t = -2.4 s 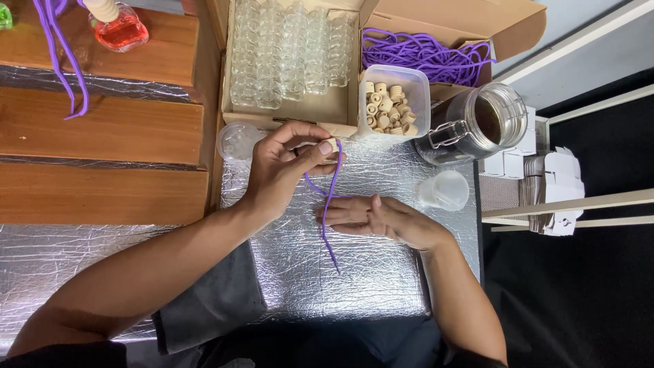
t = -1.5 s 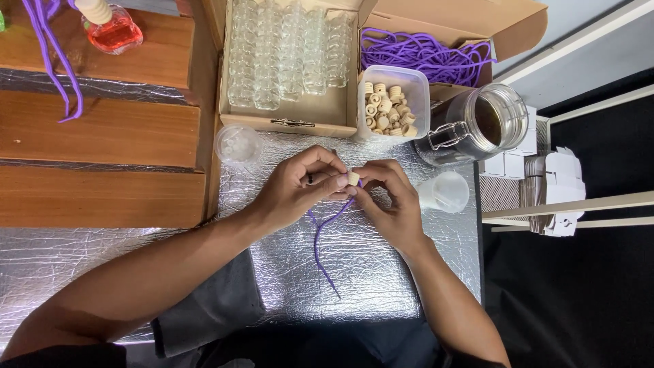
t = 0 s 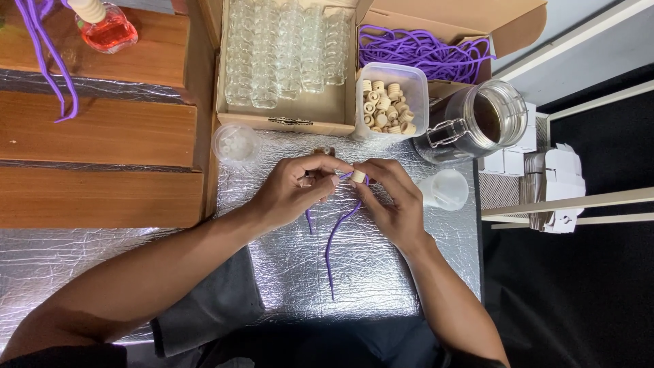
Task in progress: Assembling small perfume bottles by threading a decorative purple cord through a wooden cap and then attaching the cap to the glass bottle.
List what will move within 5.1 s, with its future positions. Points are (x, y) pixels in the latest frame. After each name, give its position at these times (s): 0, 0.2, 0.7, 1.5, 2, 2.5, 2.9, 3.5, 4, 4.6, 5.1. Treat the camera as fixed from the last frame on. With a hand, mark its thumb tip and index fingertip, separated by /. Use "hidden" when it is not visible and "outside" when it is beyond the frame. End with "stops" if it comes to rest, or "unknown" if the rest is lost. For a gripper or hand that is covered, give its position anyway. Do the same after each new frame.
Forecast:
small wooden cap: (358, 177) (360, 175) (364, 174) (366, 173) (368, 172) (370, 172) (370, 173) (363, 188) (356, 202) (353, 198) (335, 168)
purple cord: (346, 214) (348, 214) (359, 215) (361, 214) (362, 211) (365, 211) (366, 212) (363, 226) (371, 213) (361, 223) (345, 207)
left hand: (335, 181)/(349, 167) (333, 183)/(349, 168) (333, 192)/(352, 168) (332, 196)/(356, 164) (332, 203)/(356, 166) (332, 206)/(356, 166) (330, 209)/(356, 168) (344, 196)/(337, 175) (354, 212)/(357, 189) (352, 206)/(359, 184) (336, 172)/(342, 155)
right hand: (356, 180)/(355, 164) (359, 179)/(357, 164) (364, 176)/(361, 161) (365, 176)/(363, 161) (367, 175)/(366, 159) (368, 175)/(367, 159) (369, 175)/(368, 159) (346, 193)/(341, 180) (389, 176)/(351, 165) (364, 182)/(332, 200) (346, 200)/(335, 222)

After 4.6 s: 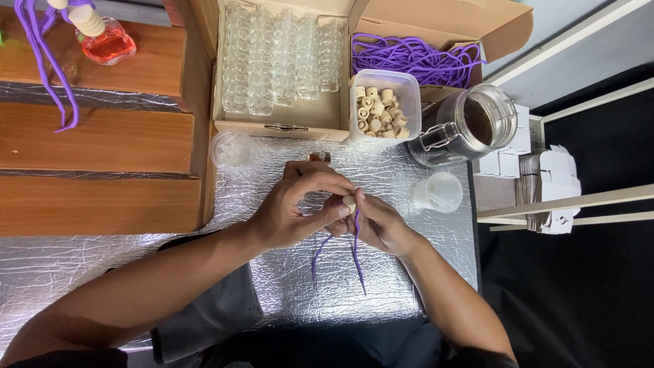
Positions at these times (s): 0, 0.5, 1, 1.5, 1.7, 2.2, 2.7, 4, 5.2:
small wooden cap: (348, 202) (330, 173) (315, 151) (314, 149) (315, 149) (335, 179) (350, 186) (355, 182) (357, 182)
purple cord: (357, 227) (341, 211) (328, 204) (326, 205) (326, 205) (343, 214) (351, 220) (355, 218) (358, 214)
left hand: (347, 210)/(354, 188) (331, 177)/(336, 160) (314, 151)/(320, 141) (314, 149)/(321, 140) (314, 150)/(321, 140) (334, 181)/(338, 165) (338, 188)/(342, 179) (334, 191)/(347, 175) (333, 194)/(348, 175)
right hand: (359, 187)/(328, 204) (341, 204)/(331, 226) (328, 239)/(315, 254) (327, 252)/(313, 270) (328, 254)/(313, 270) (347, 220)/(337, 177) (347, 193)/(349, 176) (355, 188)/(357, 172) (355, 186)/(357, 172)

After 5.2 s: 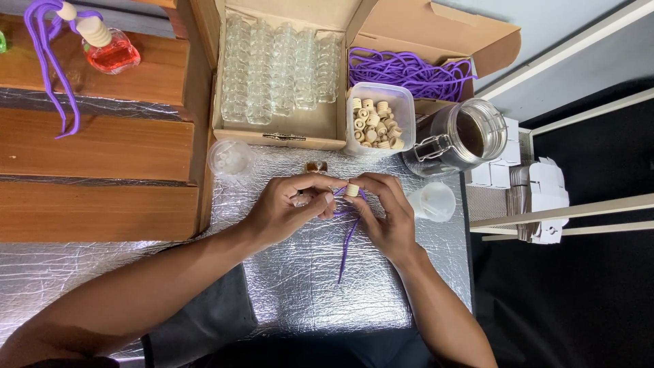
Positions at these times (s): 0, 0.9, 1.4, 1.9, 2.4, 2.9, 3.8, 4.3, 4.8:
small wooden cap: (353, 190) (337, 198) (349, 221) (332, 189) (322, 171) (314, 160) (317, 165) (337, 193) (347, 192)
purple cord: (354, 222) (349, 227) (358, 241) (340, 224) (337, 212) (324, 212) (325, 214) (330, 230) (341, 229)
left hand: (329, 202)/(344, 184) (332, 205)/(337, 180) (336, 223)/(348, 215) (330, 194)/(338, 167) (323, 175)/(330, 165) (314, 158)/(321, 148) (317, 163)/(324, 152) (335, 200)/(335, 176) (332, 192)/(337, 183)
right hand: (350, 195)/(353, 181) (334, 213)/(342, 187) (362, 197)/(315, 189) (345, 205)/(329, 230) (329, 221)/(315, 240) (324, 255)/(312, 269) (323, 263)/(300, 267) (331, 215)/(337, 177) (345, 197)/(344, 180)

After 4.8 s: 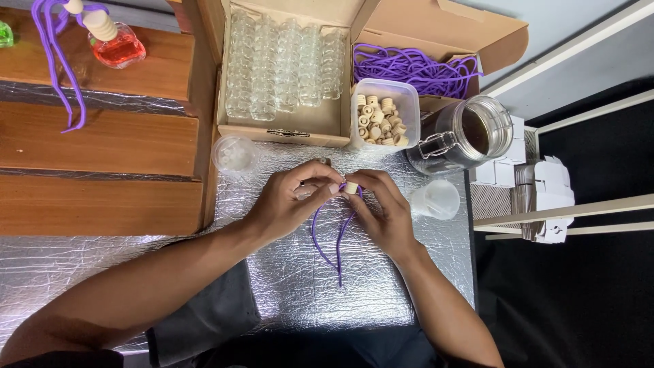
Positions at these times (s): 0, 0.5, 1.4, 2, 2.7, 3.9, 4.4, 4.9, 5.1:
small wooden cap: (350, 188) (352, 187) (353, 186) (344, 193) (347, 205) (329, 171) (314, 155) stops
purple cord: (343, 225) (345, 225) (347, 224) (345, 227) (350, 232) (335, 213) (332, 205) stops
left hand: (335, 188)/(340, 179) (336, 190)/(345, 179) (335, 193)/(347, 179) (340, 201)/(335, 177) (343, 213)/(341, 195) (326, 175)/(332, 160) (317, 157)/(320, 140) stops
right hand: (348, 193)/(347, 176) (351, 191)/(348, 175) (352, 190)/(349, 174) (342, 198)/(338, 182) (369, 186)/(334, 170) (332, 211)/(324, 230) (332, 241)/(319, 251) (332, 258)/(319, 260) (332, 260)/(317, 260)

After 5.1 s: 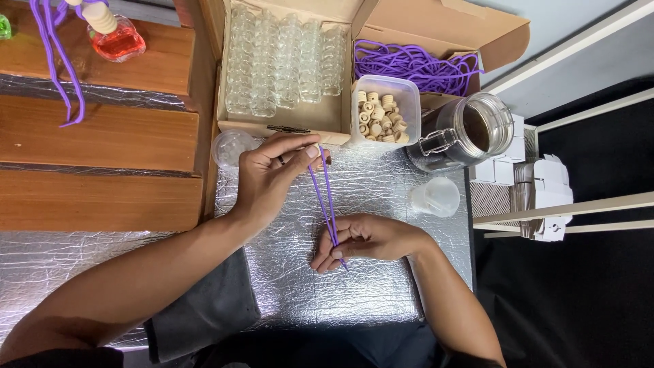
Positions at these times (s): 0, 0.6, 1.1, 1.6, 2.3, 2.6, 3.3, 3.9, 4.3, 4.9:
small wooden cap: (315, 149) (332, 172) (340, 184) (340, 185) (343, 190) (348, 206) (319, 151) (318, 151) (339, 180) (350, 187)
purple cord: (330, 203) (335, 217) (335, 222) (340, 223) (341, 224) (340, 237) (332, 203) (331, 202) (336, 221) (340, 224)
left hand: (317, 153)/(321, 136) (332, 175)/(338, 160) (336, 188)/(343, 175) (337, 186)/(342, 177) (339, 191)/(346, 179) (343, 206)/(345, 197) (314, 151)/(318, 142) (313, 150)/(317, 141) (334, 179)/(332, 170) (339, 191)/(343, 182)
right hand: (332, 257)/(318, 257) (337, 237)/(311, 222) (343, 193)/(345, 179) (347, 190)/(345, 180) (367, 176)/(352, 167) (356, 187)/(315, 201) (331, 238)/(316, 250) (332, 257)/(312, 261) (343, 208)/(345, 172) (351, 192)/(352, 177)

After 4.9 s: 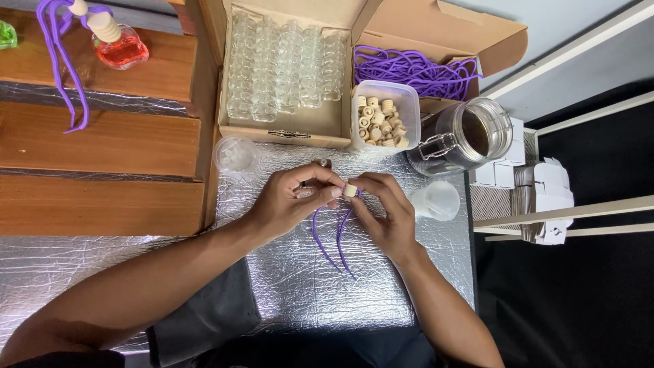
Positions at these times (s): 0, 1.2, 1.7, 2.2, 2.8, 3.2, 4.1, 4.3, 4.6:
small wooden cap: (350, 190) (352, 189) (346, 193) (346, 199) (343, 196) (333, 178) (310, 151) (319, 160) (343, 193)
purple cord: (340, 227) (343, 226) (342, 228) (347, 230) (342, 240) (335, 219) (325, 207) (326, 210) (320, 227)
left hand: (339, 194)/(344, 186) (336, 196)/(346, 185) (337, 200)/(338, 181) (343, 205)/(354, 187) (339, 200)/(354, 181) (332, 184)/(340, 168) (310, 152)/(317, 138) (322, 161)/(328, 147) (339, 205)/(340, 155)
right hand: (351, 196)/(352, 181) (354, 193)/(355, 180) (346, 199)/(346, 185) (374, 190)/(340, 173) (356, 194)/(336, 217) (333, 211)/(323, 228) (330, 256)/(318, 267) (334, 244)/(307, 246) (363, 198)/(347, 181)

